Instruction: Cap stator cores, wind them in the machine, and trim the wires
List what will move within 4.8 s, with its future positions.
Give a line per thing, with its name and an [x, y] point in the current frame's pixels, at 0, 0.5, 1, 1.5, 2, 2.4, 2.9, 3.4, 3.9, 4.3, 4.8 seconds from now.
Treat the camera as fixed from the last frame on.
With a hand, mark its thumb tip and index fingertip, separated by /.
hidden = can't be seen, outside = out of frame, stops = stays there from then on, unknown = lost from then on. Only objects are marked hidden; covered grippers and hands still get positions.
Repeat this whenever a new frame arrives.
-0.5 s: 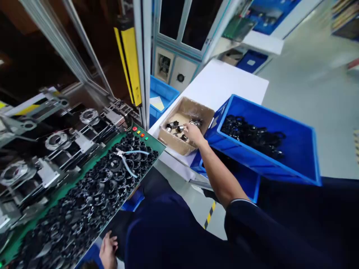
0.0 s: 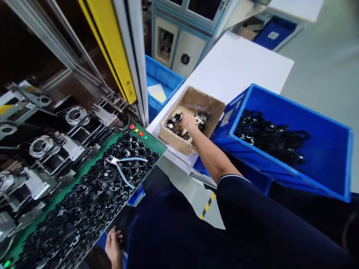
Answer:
steel stator core with black caps: hidden hidden [185, 119] outside outside outside outside hidden hidden hidden hidden
left hand: [114, 221]/[119, 224] [111, 219]/[115, 226] [123, 234]/[124, 233] outside/[118, 239] outside outside outside outside unknown
right hand: [176, 121]/[180, 117] [178, 121]/[179, 116] [179, 120]/[181, 117] outside outside/[77, 242] [4, 241]/[4, 212] [27, 206]/[27, 195] outside unknown

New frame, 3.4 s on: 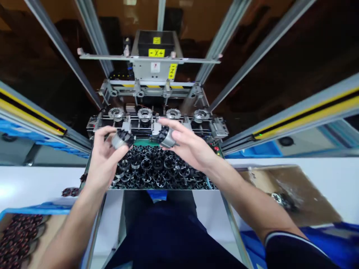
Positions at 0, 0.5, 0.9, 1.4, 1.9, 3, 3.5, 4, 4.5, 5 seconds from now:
steel stator core with black caps: [167, 137] [214, 188] [218, 200] [196, 176] [164, 127] [150, 141] [147, 112] [146, 116] stops
steel stator core with black caps: [123, 140] [142, 178] [162, 186] [148, 168] [126, 121] [114, 223] [104, 223] [99, 202] [86, 203] [106, 153]
left hand: [130, 147]/[117, 132] [148, 193]/[138, 171] [167, 205]/[169, 175] [153, 181]/[152, 158] [131, 127]/[126, 117] [102, 237]/[119, 211] [98, 234]/[101, 213] [97, 207]/[97, 203] [55, 222]/[88, 200] [91, 205]/[81, 197]
right hand: [168, 136]/[161, 124] [235, 207]/[199, 155] [235, 224]/[196, 174] [202, 188]/[186, 157] [160, 134]/[160, 123] [149, 148]/[143, 123] [145, 117]/[144, 108] [143, 120]/[144, 114] [133, 143]/[128, 122] [108, 162]/[100, 152]

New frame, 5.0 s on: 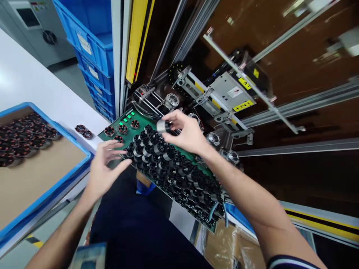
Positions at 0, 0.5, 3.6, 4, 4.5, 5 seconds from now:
steel stator core with black caps: [164, 126] [175, 99] [175, 94] stops
steel stator core with black caps: hidden hidden outside [276, 245] [274, 233] [245, 155]
steel stator core with black caps: hidden hidden outside [250, 236] [231, 206] [215, 130]
left hand: [130, 160]/[117, 145] [93, 159]/[81, 158] unknown
right hand: [164, 134]/[162, 121] [172, 102]/[175, 95] outside/[318, 266] [243, 248]/[294, 245] [263, 239]/[279, 212] [238, 157]/[243, 149]

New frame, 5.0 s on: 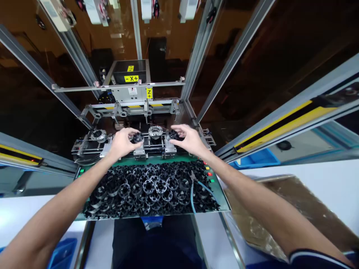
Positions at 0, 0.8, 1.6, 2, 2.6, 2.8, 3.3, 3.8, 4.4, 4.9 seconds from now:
steel stator core with black caps: [173, 135] [173, 151] [192, 254] [178, 222] [176, 143] [174, 141] [181, 133] [188, 125] [186, 125] [185, 130]
steel stator core with black caps: [136, 138] [130, 143] [141, 203] [142, 195] [135, 141] [138, 144] [142, 145] [111, 233] [103, 225] [108, 219]
left hand: [142, 143]/[139, 135] [134, 148]/[128, 132] outside/[145, 190] [132, 248]/[145, 191] [140, 148]/[138, 137] [142, 147]/[139, 139] [146, 150]/[144, 140] [109, 234]/[113, 217] [96, 229]/[98, 214] [92, 238]/[106, 216]
right hand: [170, 142]/[170, 131] [174, 151]/[171, 138] unknown

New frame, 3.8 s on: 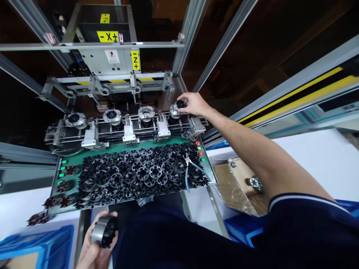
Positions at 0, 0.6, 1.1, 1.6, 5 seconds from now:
steel stator core with black caps: [105, 230] [94, 224] [90, 242] [133, 192] [148, 111]
left hand: [101, 236]/[105, 212] [85, 232]/[86, 213] outside/[90, 228] [122, 227]/[129, 177] [57, 208]/[52, 204]
right hand: [179, 110]/[177, 101] [179, 114]/[173, 103] [166, 125]/[165, 101] [135, 207]/[109, 194] [202, 164]/[203, 158]

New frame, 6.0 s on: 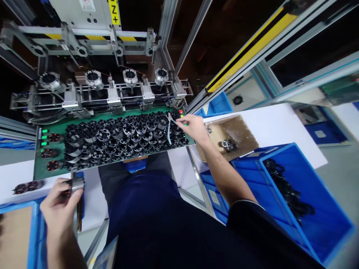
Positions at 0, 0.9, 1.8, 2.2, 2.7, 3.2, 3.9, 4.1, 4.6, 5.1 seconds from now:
blue-handled wire cutters: [173, 124] [151, 171] [141, 165] [134, 186] [123, 187] [127, 178] [137, 178] stops
copper-wound stator: [73, 187] [110, 178] [103, 176] [98, 175] [97, 182] [113, 179] outside outside hidden hidden
copper-wound stator: [54, 165] [54, 165] [54, 165] [54, 165] [54, 165] [54, 165] [54, 165] [54, 165] [54, 165] [53, 184]
left hand: [83, 190]/[71, 193] [127, 178]/[111, 179] [95, 183]/[113, 180] [100, 181]/[106, 175] [99, 188]/[107, 183] [113, 175]/[115, 179] outside outside [58, 187]/[51, 178] [67, 181]/[60, 188]
right hand: [177, 123]/[178, 123] [132, 177]/[131, 171] [130, 183]/[135, 180] [130, 194]/[123, 191] [118, 194]/[115, 198] [126, 184]/[124, 187] [136, 183]/[138, 182] [135, 180]/[136, 178] [131, 182]/[133, 180] [131, 183]/[130, 182]

